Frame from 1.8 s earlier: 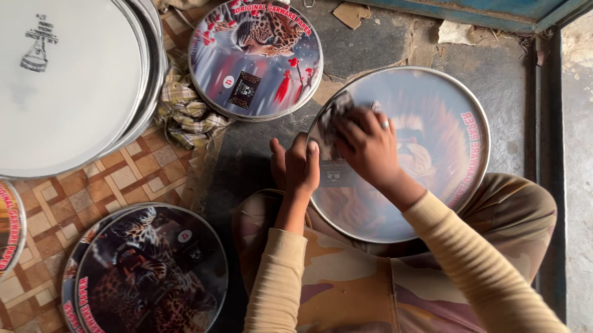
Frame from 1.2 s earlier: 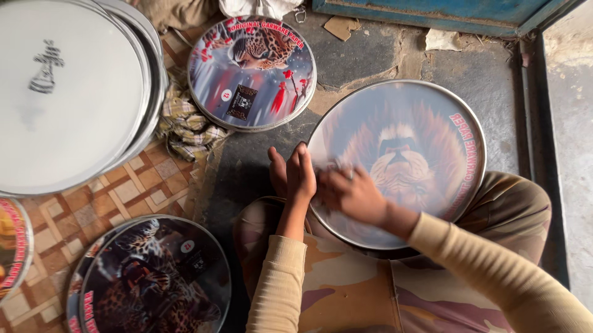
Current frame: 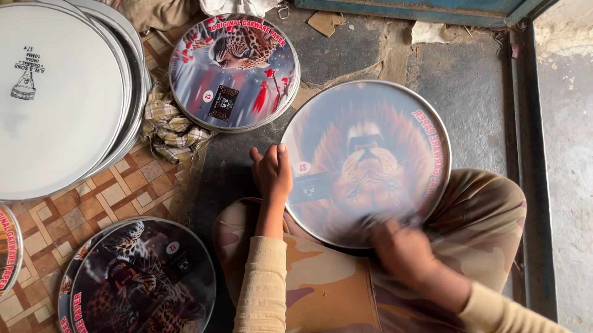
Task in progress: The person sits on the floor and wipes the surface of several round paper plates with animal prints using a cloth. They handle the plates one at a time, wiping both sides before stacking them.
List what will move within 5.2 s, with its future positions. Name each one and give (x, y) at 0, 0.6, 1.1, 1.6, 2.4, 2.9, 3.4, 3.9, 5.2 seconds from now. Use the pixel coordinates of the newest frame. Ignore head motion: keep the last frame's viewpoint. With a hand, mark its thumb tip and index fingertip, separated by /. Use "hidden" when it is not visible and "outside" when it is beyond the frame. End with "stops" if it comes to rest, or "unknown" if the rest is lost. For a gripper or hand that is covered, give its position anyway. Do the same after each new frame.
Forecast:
lion print round plate: (365, 164) (362, 155) (366, 149) (366, 148) (365, 149) (372, 155) (242, 39) (230, 80) (224, 84)
dark orange leopard print plate: (143, 287) (143, 287) (143, 287) (143, 287) (143, 287) (143, 287) (143, 287) (143, 287) (121, 283)
gray wiping cloth: (369, 228) (360, 226) (400, 121) (371, 120) (333, 178) (378, 150) (409, 150) (393, 150) (391, 148)
left hand: (282, 145)/(285, 162) (285, 143)/(285, 160) (288, 142)/(283, 157) (290, 143)/(287, 164) (304, 143)/(286, 160) (315, 157)/(288, 150) (230, 124)/(230, 106) (273, 133)/(266, 106) (134, 283)/(128, 280)
right hand: (387, 233)/(387, 228) (378, 234)/(383, 223) (400, 136)/(411, 134) (373, 146)/(381, 138) (341, 201)/(336, 193) (382, 164)/(385, 150) (416, 148)/(418, 141) (398, 144)/(399, 139) (399, 141)/(399, 134)

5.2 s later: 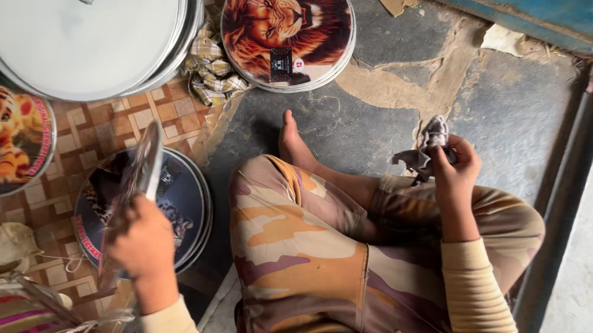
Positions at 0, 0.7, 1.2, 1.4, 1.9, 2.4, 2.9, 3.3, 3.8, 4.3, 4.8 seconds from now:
dark orange leopard print plate: (132, 202) (370, 185) (364, 185) (373, 181) (384, 189) (385, 193) (398, 177) (395, 169) (411, 166) (397, 164) (405, 172)
gray wiping cloth: (426, 151) (427, 152) (397, 138) (393, 145) (379, 100) (310, 165) (341, 125) (335, 151) (335, 164) (478, 146) (450, 155)
left hand: (143, 206)/(138, 201) (356, 280)/(341, 243) (322, 120)/(308, 128) (337, 121)/(325, 110) (330, 113)/(336, 123) (301, 112)/(327, 114) (307, 108)/(334, 104) (337, 120)/(328, 95) (341, 114)/(342, 104) (338, 118)/(332, 107) (338, 125)/(332, 123)
right hand: (437, 145)/(440, 139) (441, 150)/(440, 144) (395, 158)/(405, 138) (383, 170)/(390, 145) (378, 109)/(380, 92) (321, 188)/(306, 171) (355, 131)/(347, 117) (340, 183)/(331, 162) (342, 195)/(330, 171) (458, 171)/(479, 140) (450, 182)/(454, 155)

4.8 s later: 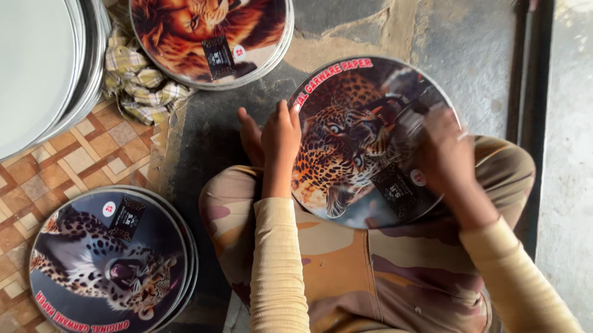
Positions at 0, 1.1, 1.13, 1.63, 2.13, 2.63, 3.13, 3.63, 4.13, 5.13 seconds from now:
dark orange leopard print plate: (374, 142) (375, 142) (374, 141) (375, 137) (369, 86) (369, 161) (364, 153) (377, 143) (376, 148) (377, 137)
gray wiping cloth: (417, 118) (418, 155) (430, 146) (349, 67) (464, 120) (465, 110) (452, 137) (324, 162) (328, 149) (339, 188)
left hand: (296, 109)/(288, 107) (294, 109)/(287, 112) (293, 109)/(287, 112) (292, 103)/(289, 105) (255, 94)/(260, 103) (228, 136)/(248, 150) (285, 117)/(276, 114) (295, 108)/(289, 111) (290, 110)/(288, 115) (289, 105)/(290, 114)
right hand: (421, 145)/(421, 118) (434, 180)/(434, 152) (438, 170)/(440, 141) (366, 95)/(364, 67) (470, 128)/(461, 111) (473, 117)/(469, 100) (464, 150)/(461, 130) (344, 177)/(334, 165) (304, 182)/(291, 172) (329, 213)/(311, 204)

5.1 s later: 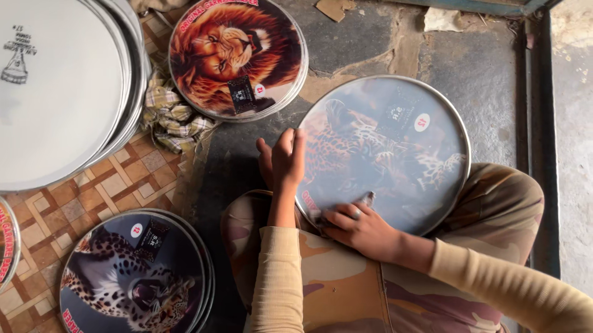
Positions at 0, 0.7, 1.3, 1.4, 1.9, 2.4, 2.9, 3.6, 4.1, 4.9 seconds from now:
dark orange leopard print plate: (382, 160) (372, 162) (372, 154) (371, 155) (372, 160) (373, 162) (379, 166) (379, 162) (381, 163) (233, 52)
gray wiping cloth: (347, 209) (438, 124) (401, 155) (422, 107) (394, 101) (390, 94) (363, 90) (322, 229) (340, 235) (364, 190)
left hand: (297, 135)/(300, 144) (285, 142)/(294, 142) (291, 131)/(289, 146) (294, 132)/(289, 148) (296, 134)/(292, 149) (301, 136)/(293, 150) (299, 134)/(295, 150) (301, 139)/(294, 151) (308, 148)/(290, 150) (269, 101)/(269, 84)
right hand: (339, 235)/(321, 226) (443, 146)/(439, 128) (415, 173)/(401, 169) (429, 135)/(424, 127) (407, 121)/(404, 113) (393, 118)/(395, 117) (362, 120)/(366, 111) (352, 225)/(341, 215) (367, 247)/(354, 238) (378, 213)/(370, 194)

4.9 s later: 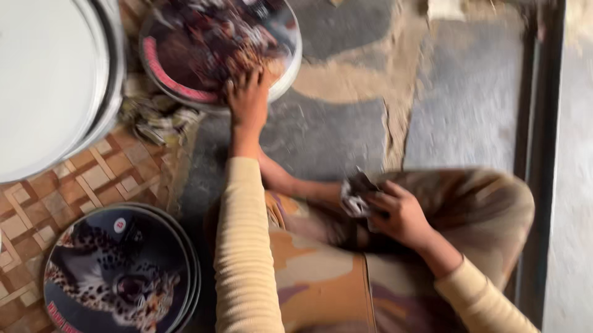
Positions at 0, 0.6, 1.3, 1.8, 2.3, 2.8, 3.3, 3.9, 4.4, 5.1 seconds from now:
gray roaring leopard print plate: (116, 276) (116, 276) (116, 276) (116, 276) (122, 292) (129, 280) (128, 282) (58, 213) (356, 178) (337, 148)
gray wiping cloth: (358, 195) (358, 199) (357, 199) (358, 198) (357, 202) (359, 206) (358, 211) (362, 209) (349, 199) (281, 205)
left hand: (263, 94)/(263, 77) (252, 81)/(230, 67) (189, 258)/(164, 261) (183, 221)/(138, 214) (203, 240)/(159, 234) (127, 294)/(108, 308) (111, 332)/outside (35, 309)/(33, 298) (266, 130)/(265, 132) (273, 122)/(276, 126)
right hand: (371, 220)/(364, 200) (370, 217)/(364, 195) (373, 219)/(362, 198) (373, 217)/(364, 197) (374, 224)/(362, 204) (378, 227)/(366, 206) (376, 232)/(364, 213) (379, 230)/(367, 209) (363, 226)/(351, 214) (304, 212)/(295, 206)

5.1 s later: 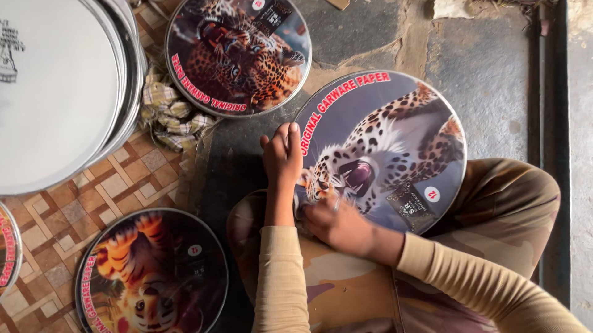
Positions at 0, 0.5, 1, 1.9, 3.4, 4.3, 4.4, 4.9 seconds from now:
gray roaring leopard print plate: (380, 155) (379, 155) (376, 160) (372, 160) (378, 162) (370, 164) (372, 157) (376, 156)
gray wiping cloth: (304, 209) (303, 178) (317, 181) (453, 149) (388, 178) (352, 181) (307, 223) (318, 165)
left hand: (294, 125)/(296, 128) (292, 127)/(295, 129) (291, 131)/(293, 125) (305, 126)/(296, 131) (295, 124)/(293, 147) (301, 128)/(297, 151) (298, 124)/(296, 148) (288, 125)/(299, 139)
right hand: (328, 215)/(318, 209) (319, 178)/(311, 165) (339, 187)/(334, 174) (454, 170)/(458, 165) (399, 194)/(392, 188) (357, 185)/(358, 180) (331, 224)/(322, 217) (319, 168)/(316, 157)

